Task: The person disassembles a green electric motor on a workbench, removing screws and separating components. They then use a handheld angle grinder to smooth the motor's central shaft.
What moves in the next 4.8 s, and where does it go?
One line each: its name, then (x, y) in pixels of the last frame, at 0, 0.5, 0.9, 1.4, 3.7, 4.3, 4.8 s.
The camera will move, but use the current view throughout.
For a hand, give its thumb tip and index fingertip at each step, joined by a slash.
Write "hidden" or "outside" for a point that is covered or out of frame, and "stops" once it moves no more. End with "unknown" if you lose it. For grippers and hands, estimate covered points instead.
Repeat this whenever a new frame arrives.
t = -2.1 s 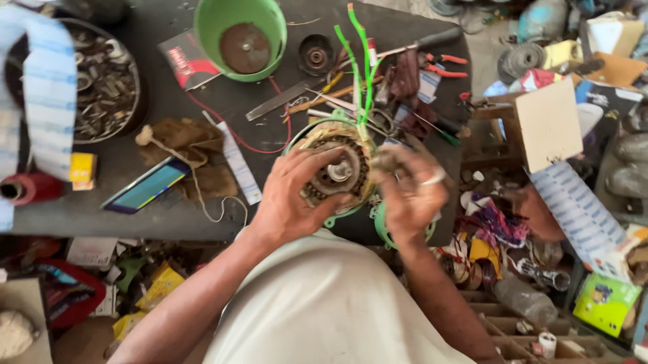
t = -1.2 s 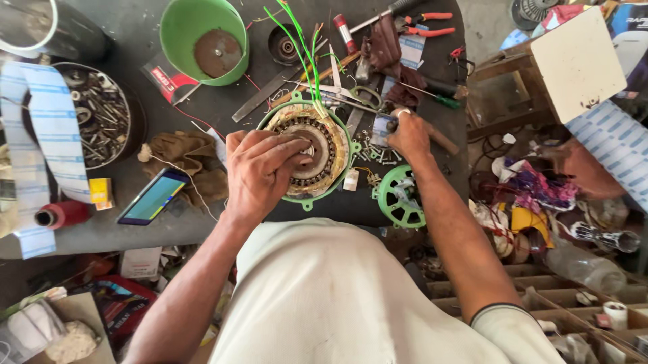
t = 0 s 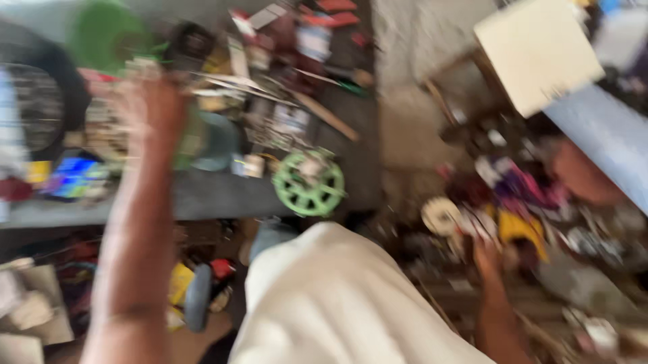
left hand: (185, 88)/(161, 76) (162, 89)/(157, 87) (206, 87)/(206, 91) (302, 61)/(292, 40) outside outside outside
right hand: (469, 229)/(480, 234) (480, 250)/(487, 235) (547, 213)/(547, 215) outside/(647, 109) outside outside outside

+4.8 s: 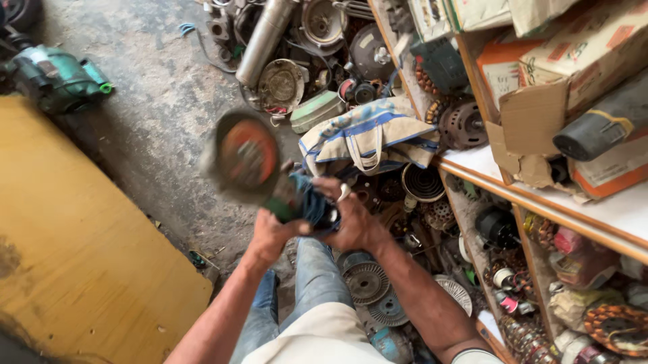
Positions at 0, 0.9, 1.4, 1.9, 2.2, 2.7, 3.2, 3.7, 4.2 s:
green angle grinder with blue cord: (275, 182) outside outside outside outside outside hidden outside outside
left hand: (318, 229)/(301, 180) outside outside outside outside outside unknown
right hand: (312, 232)/(315, 184) outside outside outside outside outside outside outside outside

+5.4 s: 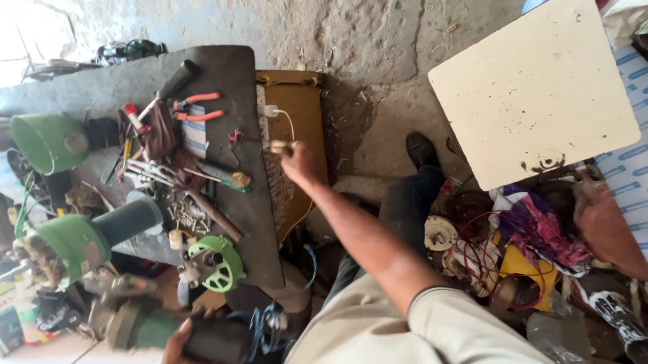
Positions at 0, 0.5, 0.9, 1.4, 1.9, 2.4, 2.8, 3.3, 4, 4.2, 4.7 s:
green angle grinder with blue cord: (162, 332) (150, 357) outside outside outside outside outside outside outside outside outside
left hand: (176, 319)/(193, 298) (151, 325)/(166, 311) (145, 334)/(156, 321) outside outside outside outside outside outside (4, 335)/outside outside
right hand: (281, 146)/(288, 146) (286, 142)/(288, 141) (275, 145)/(278, 146) (272, 132)/(278, 119) outside outside outside outside outside outside outside

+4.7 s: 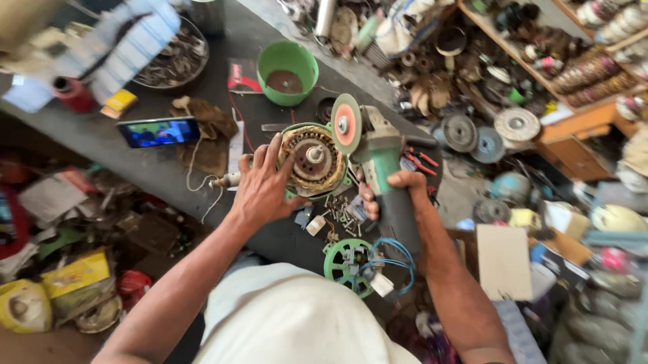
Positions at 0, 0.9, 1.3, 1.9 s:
green angle grinder with blue cord: (385, 172) (378, 192) stops
left hand: (305, 204)/(294, 148) (312, 208)/(308, 156) (311, 208)/(310, 154) (311, 209)/(306, 162)
right hand: (398, 178)/(363, 176) (385, 202)/(359, 198) stops

